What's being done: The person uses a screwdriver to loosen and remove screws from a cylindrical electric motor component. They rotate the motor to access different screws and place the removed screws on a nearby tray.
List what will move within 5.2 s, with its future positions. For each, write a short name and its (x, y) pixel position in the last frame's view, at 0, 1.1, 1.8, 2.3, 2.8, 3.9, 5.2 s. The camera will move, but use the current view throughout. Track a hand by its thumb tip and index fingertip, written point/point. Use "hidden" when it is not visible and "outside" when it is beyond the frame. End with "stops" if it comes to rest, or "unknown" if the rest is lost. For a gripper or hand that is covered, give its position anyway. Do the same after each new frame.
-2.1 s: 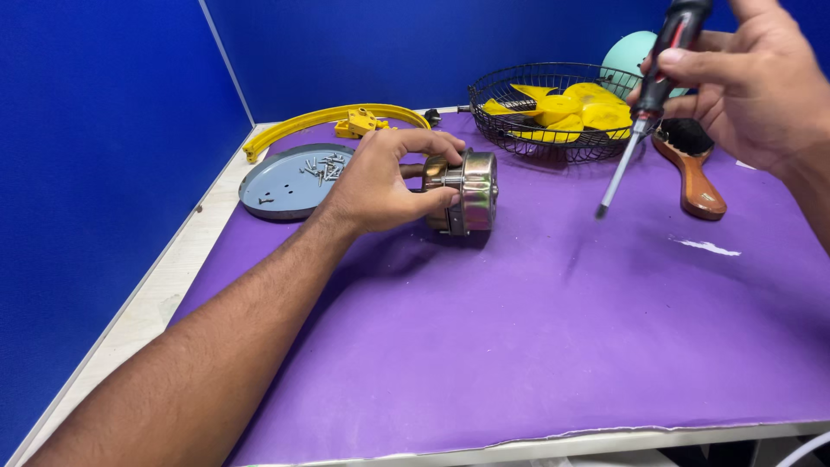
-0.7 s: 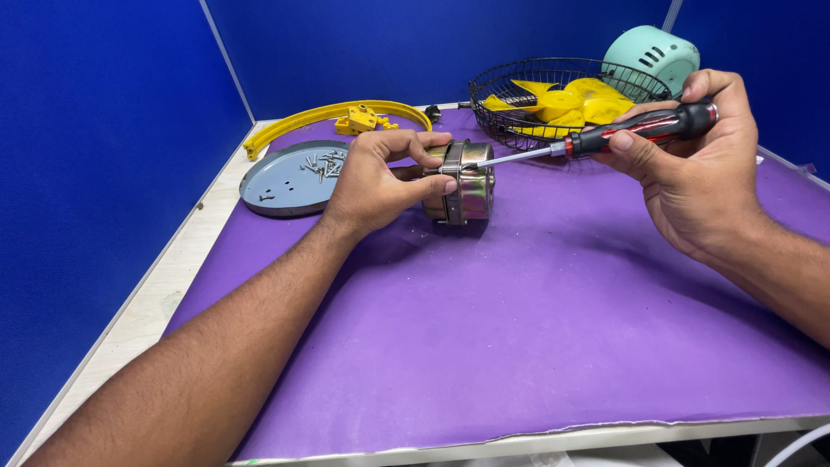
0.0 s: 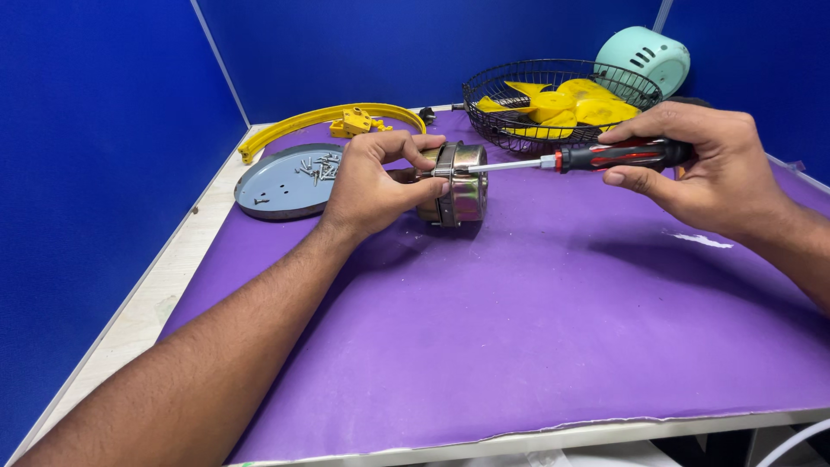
black and red screwdriver: (584, 157) (589, 165) (576, 175) (573, 170) (574, 170) (581, 161) (578, 164)
left hand: (442, 187)/(426, 175) (445, 188)/(427, 177) (443, 194)/(461, 139) (441, 193)/(460, 141) (441, 190)/(461, 140) (460, 187)/(436, 150) (459, 189)/(420, 169)
right hand: (610, 179)/(609, 143) (625, 157)/(606, 169) (590, 172)/(592, 193) (593, 190)/(587, 165) (614, 174)/(619, 169) (649, 151)/(616, 145) (655, 126)/(611, 142)

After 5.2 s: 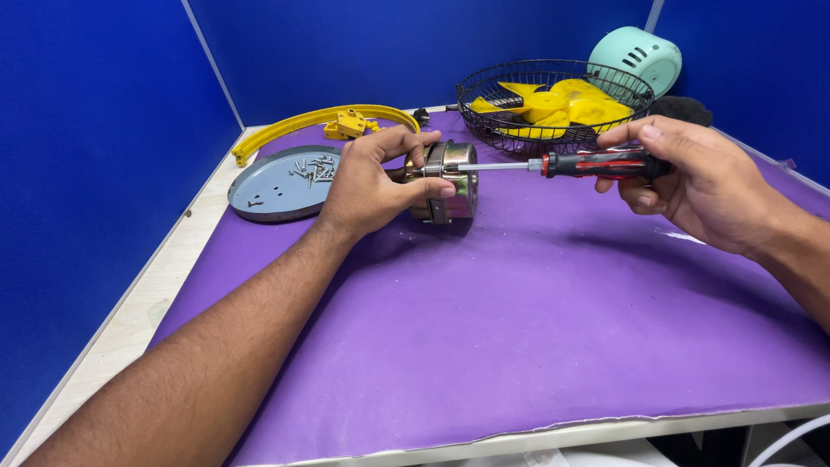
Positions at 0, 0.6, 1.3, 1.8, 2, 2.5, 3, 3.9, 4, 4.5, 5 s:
right hand: (645, 127)/(603, 143) (616, 155)/(593, 156) (598, 200)/(597, 176) (587, 205)/(581, 157) (595, 170)/(579, 158) (589, 179)/(574, 141) (586, 190)/(579, 149) (590, 181)/(573, 159) (595, 171)/(571, 159) (585, 191)/(569, 159) (589, 192)/(558, 163)

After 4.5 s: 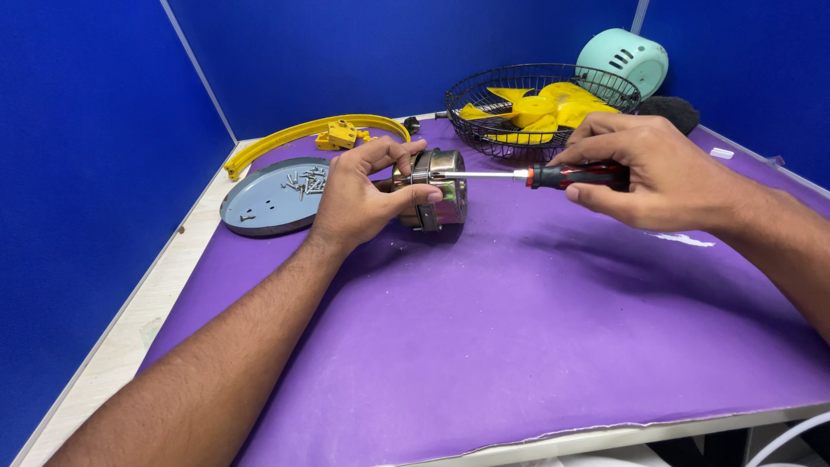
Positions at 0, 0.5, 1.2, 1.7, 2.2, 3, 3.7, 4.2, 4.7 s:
right hand: (573, 196)/(556, 165) (577, 198)/(545, 169) (564, 197)/(550, 164) (560, 195)/(547, 156) (566, 191)/(548, 163) (558, 204)/(539, 161) (560, 199)/(546, 161) (556, 204)/(544, 165) (561, 203)/(553, 165)

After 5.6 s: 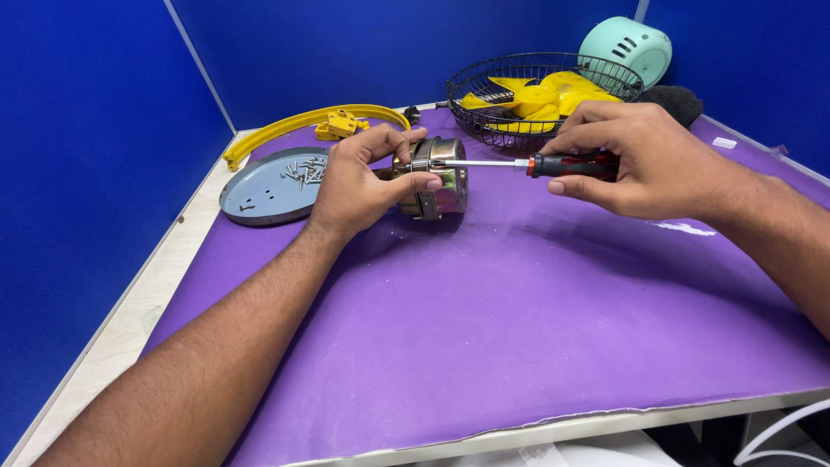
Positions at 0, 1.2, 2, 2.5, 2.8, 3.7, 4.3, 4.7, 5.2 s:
right hand: (555, 190)/(546, 156) (556, 194)/(545, 159) (565, 177)/(554, 140) (560, 162)/(556, 141) (565, 182)/(558, 140) (557, 182)/(546, 151) (555, 186)/(542, 150) (556, 167)/(550, 150) (561, 165)/(556, 150)

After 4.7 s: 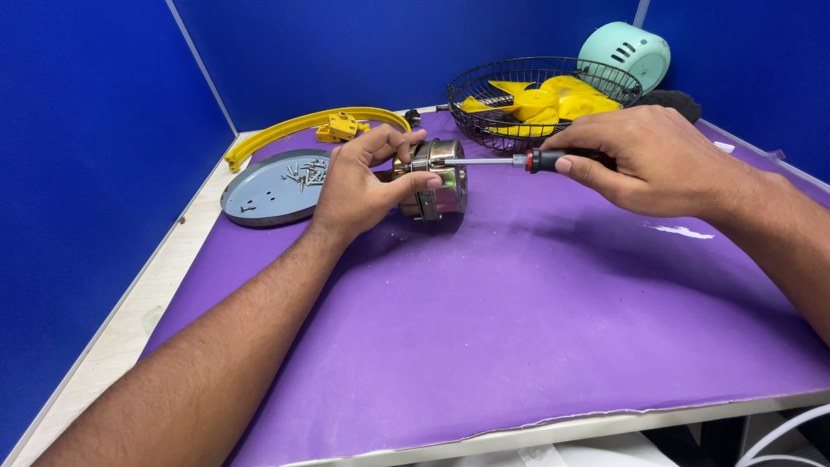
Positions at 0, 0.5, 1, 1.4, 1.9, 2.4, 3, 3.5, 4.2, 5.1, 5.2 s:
left hand: (438, 182)/(402, 168) (439, 180)/(403, 167) (437, 177)/(400, 163) (439, 178)/(401, 164) (439, 182)/(404, 169) (440, 181)/(406, 164) (442, 177)/(410, 160) (439, 179)/(422, 143) (441, 182)/(426, 143) (440, 178)/(407, 144) (440, 181)/(407, 158)
right hand: (557, 167)/(550, 150) (561, 165)/(556, 150) (559, 181)/(552, 143) (568, 164)/(560, 140) (569, 185)/(552, 143) (568, 177)/(564, 146) (564, 163)/(559, 141) (563, 184)/(557, 146) (562, 193)/(540, 151) stops

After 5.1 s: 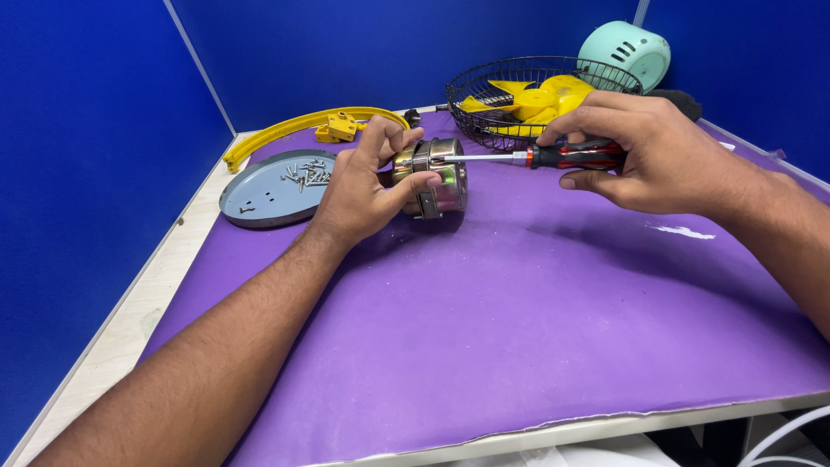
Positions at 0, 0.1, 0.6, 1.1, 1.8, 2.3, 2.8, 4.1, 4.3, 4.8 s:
left hand: (438, 178)/(405, 143) (438, 180)/(404, 157) (402, 176)/(398, 162) (406, 175)/(412, 161) (413, 171)/(403, 146) (407, 156)/(398, 145) (408, 161)/(395, 145) (408, 170)/(407, 164) (408, 162)/(411, 162) (406, 181)/(408, 164)
right hand: (562, 191)/(547, 142) (565, 194)/(545, 145) (572, 195)/(552, 153) stops

